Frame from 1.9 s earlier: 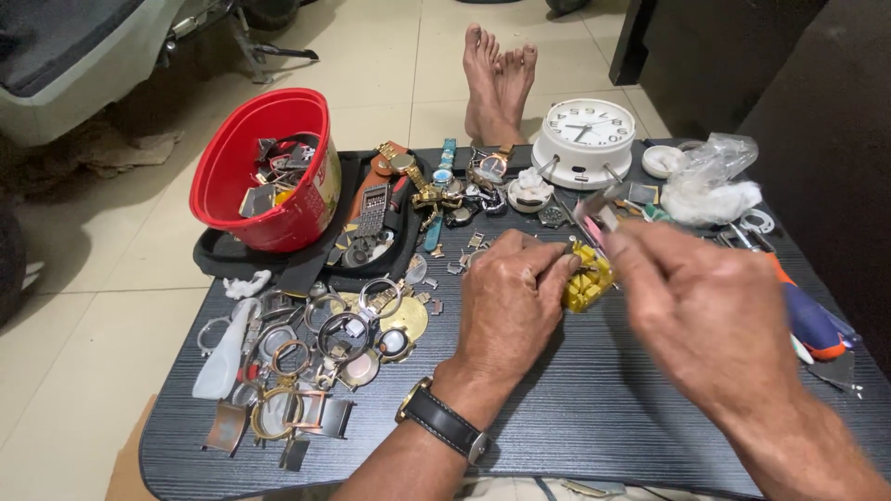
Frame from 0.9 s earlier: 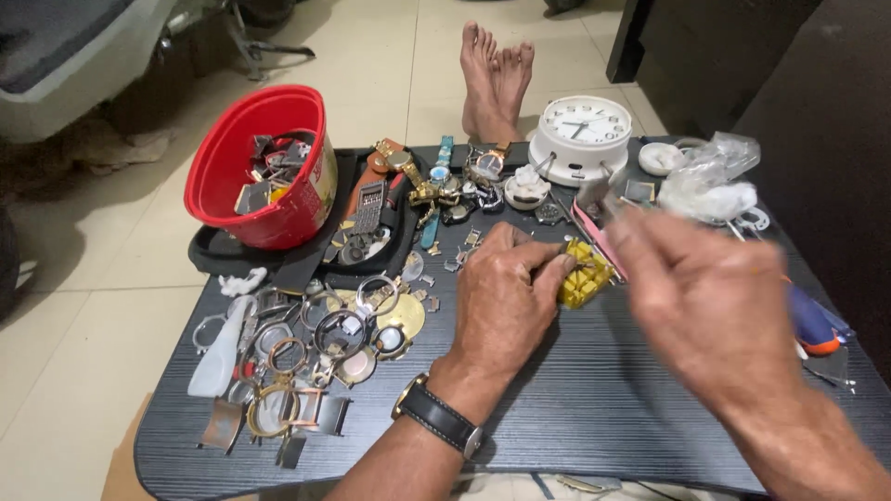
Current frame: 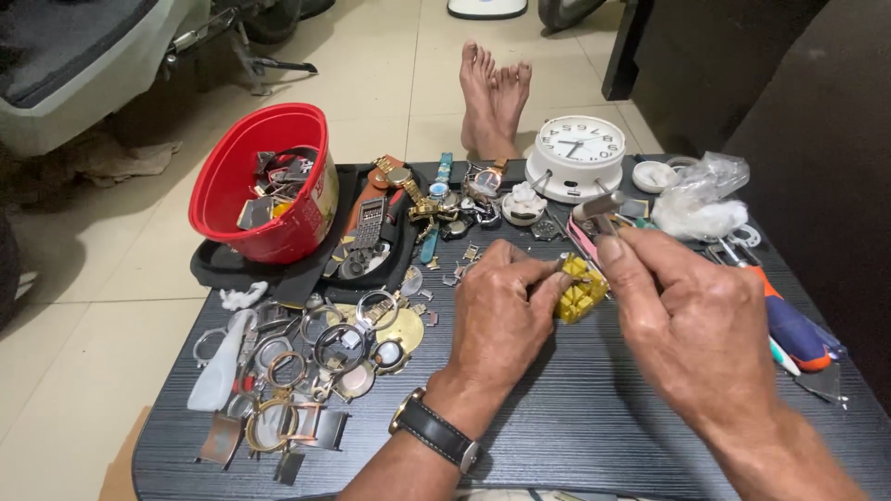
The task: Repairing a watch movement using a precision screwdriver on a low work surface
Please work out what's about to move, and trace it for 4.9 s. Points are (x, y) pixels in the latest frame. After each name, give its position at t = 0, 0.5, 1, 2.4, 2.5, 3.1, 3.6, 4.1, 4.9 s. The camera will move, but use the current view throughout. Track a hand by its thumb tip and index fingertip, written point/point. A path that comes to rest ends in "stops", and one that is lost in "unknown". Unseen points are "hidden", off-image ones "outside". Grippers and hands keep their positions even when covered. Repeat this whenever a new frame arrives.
small watchmaker's hammer: (607, 230) (573, 242) (631, 254) (618, 269) (616, 269) (622, 269) (626, 270) (615, 276) (626, 273)
steel link watch band: (564, 273) (568, 266) (573, 260) (569, 266) (566, 267) (563, 273) (561, 273) (546, 271) (561, 257)
left hand: (562, 280)/(559, 273) (549, 282)/(550, 287) (562, 273)/(563, 269) (550, 257)/(549, 289) (548, 256)/(545, 289) (544, 254)/(545, 287) (543, 253)/(547, 292) (525, 254)/(540, 285) (568, 270)/(560, 299)
right hand: (614, 250)/(609, 245) (559, 258)/(564, 267) (601, 228)/(585, 246) (589, 250)/(581, 266) (588, 252)/(577, 257) (592, 251)/(583, 263) (599, 255)/(581, 256) (587, 259)/(571, 258) (583, 252)/(580, 275)

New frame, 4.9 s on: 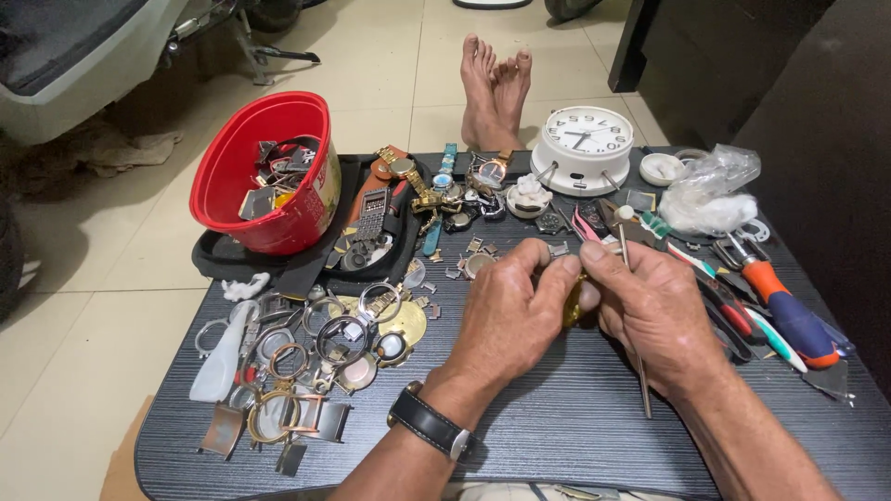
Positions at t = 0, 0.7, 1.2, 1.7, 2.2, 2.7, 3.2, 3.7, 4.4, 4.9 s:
small watchmaker's hammer: (626, 267) (620, 265) (620, 267) (643, 287) (629, 268) stops
steel link watch band: (561, 250) (570, 261) (565, 259) (549, 251) (548, 265) (546, 257) (544, 256) (532, 264) (542, 262) (548, 263)
left hand: (569, 263)/(560, 293) (554, 256)/(556, 290) (548, 254)/(553, 287) (544, 253)/(548, 281) (533, 262)/(541, 233) (536, 266)/(549, 232) (536, 265)/(541, 226) (553, 271)/(539, 241) (556, 272)/(553, 254) (557, 275)/(559, 255)
right hand: (584, 246)/(581, 269) (587, 250)/(578, 263) (584, 251)/(580, 271) (622, 232)/(610, 257) (594, 245)/(590, 263) (590, 253)/(587, 264) (588, 259)/(586, 263) (602, 252)/(598, 258) (597, 248)/(596, 259) (587, 250)/(588, 260)

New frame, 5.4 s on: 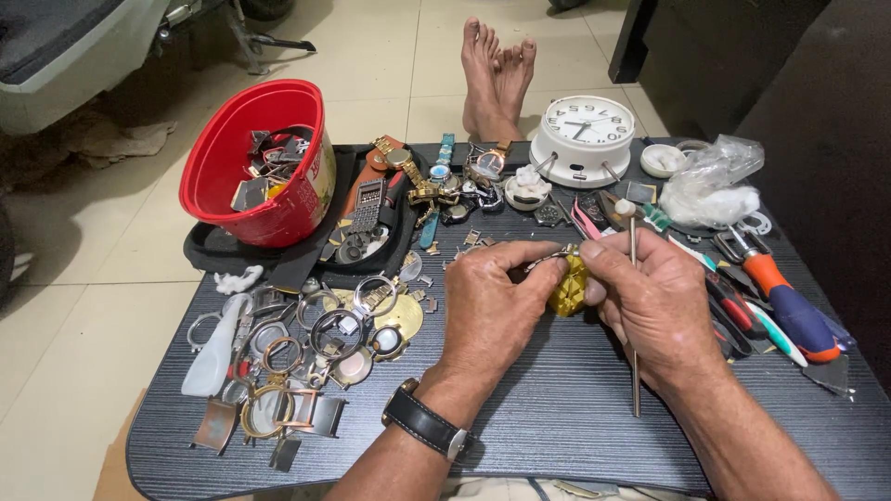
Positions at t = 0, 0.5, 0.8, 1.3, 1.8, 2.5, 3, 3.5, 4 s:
small watchmaker's hammer: (633, 264) (644, 262) (642, 264) (639, 264) (632, 263) (628, 277) (613, 280) (609, 276) (616, 268)
left hand: (563, 266)/(563, 248) (559, 264)/(561, 248) (556, 263)/(558, 248) (557, 264)/(559, 249) (539, 248)/(555, 246) (540, 254)/(550, 229) (541, 269)/(551, 240) (549, 250)/(555, 236) (552, 260)/(553, 234)
right hand: (589, 245)/(592, 251) (602, 242)/(605, 247) (601, 242)/(602, 249) (598, 242)/(601, 249) (596, 249)/(593, 234) (590, 286)/(600, 224) (566, 285)/(581, 230) (552, 276)/(572, 232) (566, 264)/(591, 225)

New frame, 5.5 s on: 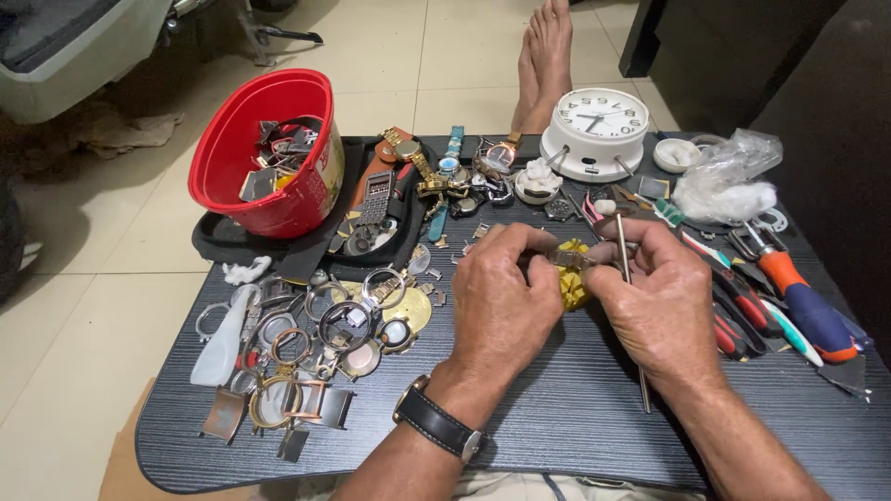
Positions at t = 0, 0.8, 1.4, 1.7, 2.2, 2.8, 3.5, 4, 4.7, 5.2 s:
small watchmaker's hammer: (625, 276) (621, 273) (617, 274) (619, 275) (644, 260) (628, 253) (608, 268) stops
steel link watch band: (565, 257) (559, 266) (559, 265) (558, 265) (560, 271) (575, 275) (548, 262) stops
thin metal pin punch: hidden hidden hidden hidden (592, 245) (576, 228) (523, 222) (526, 232) stops
left hand: (539, 263)/(556, 252) (535, 277)/(547, 257) (527, 271)/(544, 258) (535, 271)/(546, 263) (537, 274)/(540, 261) (560, 249)/(571, 234) (519, 242)/(526, 226) (532, 246)/(527, 237) stops
right hand: (590, 277)/(599, 229) (587, 279)/(595, 231) (590, 283)/(593, 234) (585, 277)/(595, 233) (618, 243)/(601, 235) (603, 235)/(604, 237) (561, 266)/(587, 248) (571, 266)/(585, 248) stops

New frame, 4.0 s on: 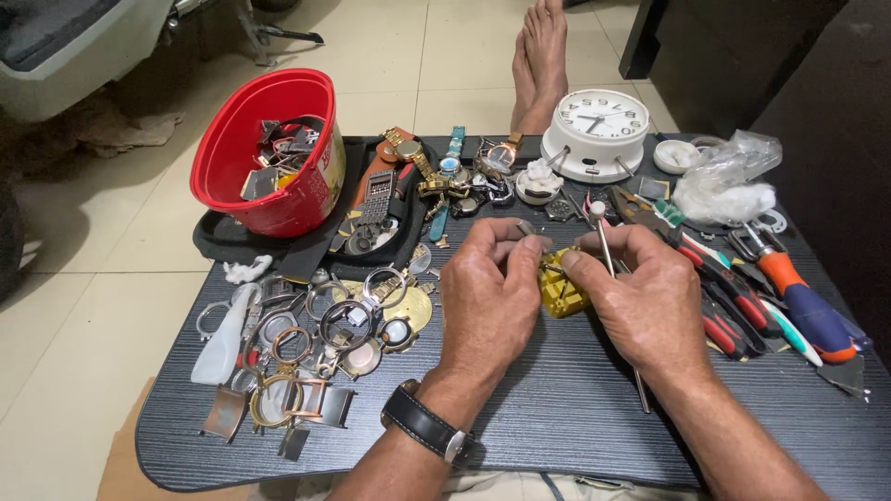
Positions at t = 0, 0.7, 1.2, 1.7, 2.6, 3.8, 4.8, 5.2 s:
small watchmaker's hammer: (611, 271) (611, 270) (611, 270) (611, 270) (606, 222) (619, 241) (610, 264) (608, 263)
steel link watch band: (553, 267) (555, 267) (554, 267) (561, 271) (573, 270) (573, 270) (558, 265) (558, 265)
thin metal pin punch: (528, 232) (531, 235) (531, 234) (543, 234) (561, 232) (547, 228) (529, 231) (532, 232)
left hand: (533, 247)/(529, 237) (536, 251)/(533, 239) (534, 250)/(533, 240) (542, 251)/(541, 234) (553, 252)/(560, 239) (546, 248)/(545, 241) (532, 248)/(531, 238) (532, 248)/(530, 241)
right hand: (573, 267)/(587, 249) (574, 265)/(587, 250) (574, 266)/(587, 250) (574, 265)/(588, 252) (621, 245)/(614, 231) (602, 258)/(610, 260) (590, 272)/(602, 274) (590, 271)/(602, 273)

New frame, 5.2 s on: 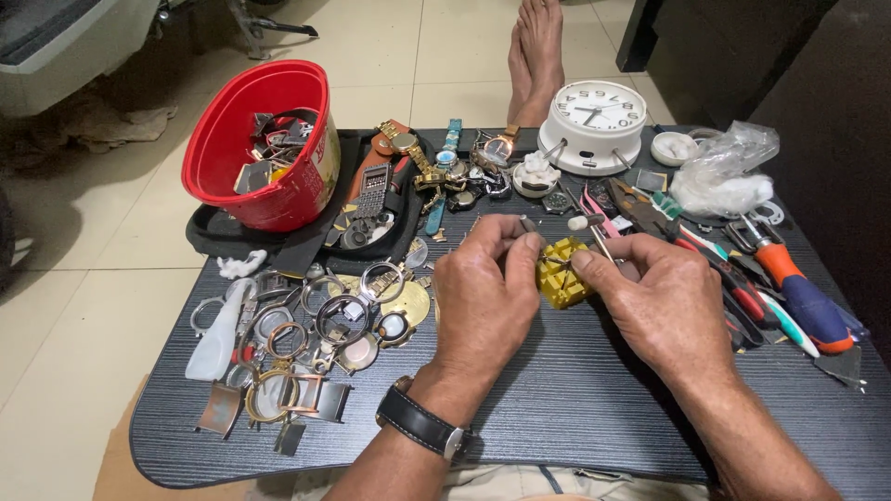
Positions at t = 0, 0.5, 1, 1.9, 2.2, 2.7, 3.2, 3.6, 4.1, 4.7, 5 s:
small watchmaker's hammer: (606, 257) (599, 215) (598, 208) (590, 226) (627, 224) (625, 241) (624, 240) (627, 241) (648, 251) stops
steel link watch band: (555, 260) (573, 264) (573, 264) (562, 256) (558, 254) (564, 249) (561, 254) (563, 257) (555, 255) stops
thin metal pin punch: (529, 227) (549, 227) (556, 225) hidden hidden hidden hidden hidden (601, 243) stops
left hand: (529, 243)/(527, 236) (545, 247)/(546, 239) (548, 247)/(552, 235) (551, 264)/(555, 249) (555, 269)/(559, 251) (548, 264)/(556, 249) (536, 255)/(541, 259) (536, 252)/(539, 261) (526, 254)/(547, 241) (557, 271)/(563, 259) (560, 273)/(561, 263)
right hand: (587, 266)/(599, 268) (607, 226)/(601, 206) (612, 222)/(605, 207) (557, 237)/(560, 254) (580, 218)/(583, 249) (586, 229)/(575, 237) (588, 227)/(576, 238) (592, 224)/(584, 238) (621, 229)/(613, 244) stops

